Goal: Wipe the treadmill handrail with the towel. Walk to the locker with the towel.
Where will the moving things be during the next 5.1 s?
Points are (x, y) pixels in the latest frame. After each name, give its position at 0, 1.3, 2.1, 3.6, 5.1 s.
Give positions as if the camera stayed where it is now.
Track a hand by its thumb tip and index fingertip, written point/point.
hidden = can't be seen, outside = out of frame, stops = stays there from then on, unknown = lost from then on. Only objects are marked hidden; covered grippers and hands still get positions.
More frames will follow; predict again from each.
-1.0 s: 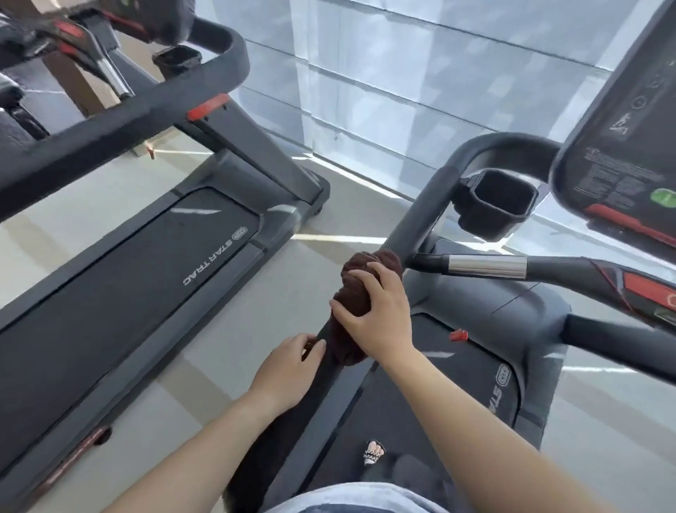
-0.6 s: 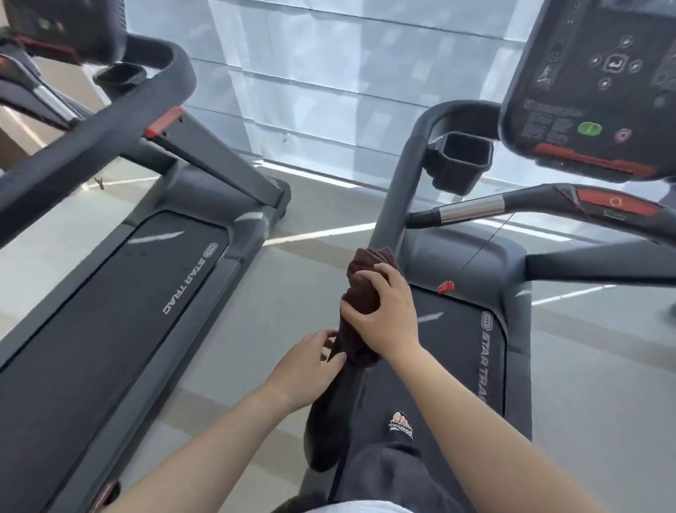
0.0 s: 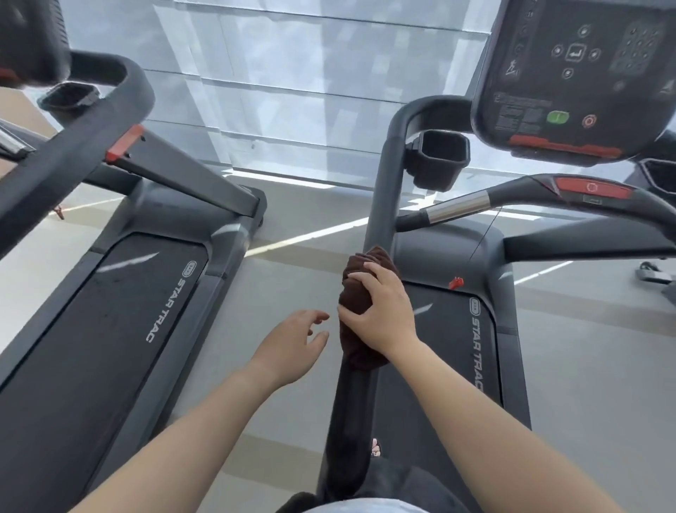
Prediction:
dark brown towel: (365, 306) (322, 484) (308, 464) hidden hidden
left hand: (328, 326)/(329, 309) (278, 437)/(295, 420) (244, 476)/(262, 460) unknown
right hand: (338, 306)/(349, 278) (297, 469)/(328, 462) (294, 449)/(323, 439) unknown

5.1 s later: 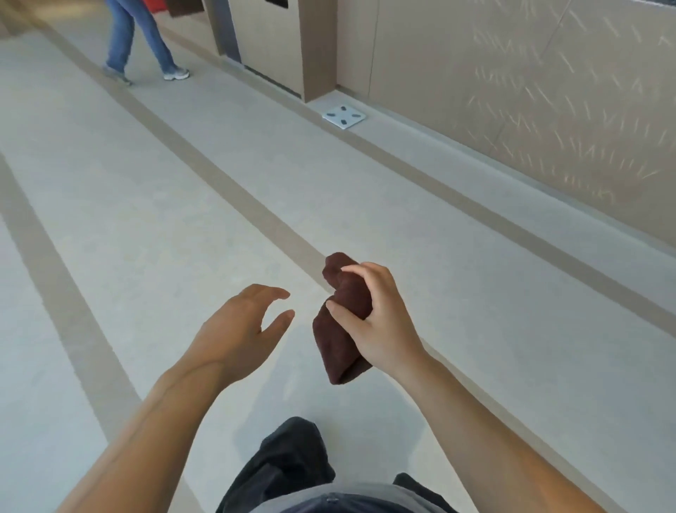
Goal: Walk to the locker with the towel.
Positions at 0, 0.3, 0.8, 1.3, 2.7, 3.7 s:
dark brown towel: (344, 317) (309, 179) (332, 77) (322, 20) outside outside
left hand: (291, 309)/(292, 292) (277, 168)/(277, 164) (311, 65)/(312, 66) (306, 13)/(305, 16) outside outside
right hand: (329, 303)/(339, 272) (298, 170)/(303, 152) (326, 71)/(332, 60) (317, 16)/(319, 8) outside outside

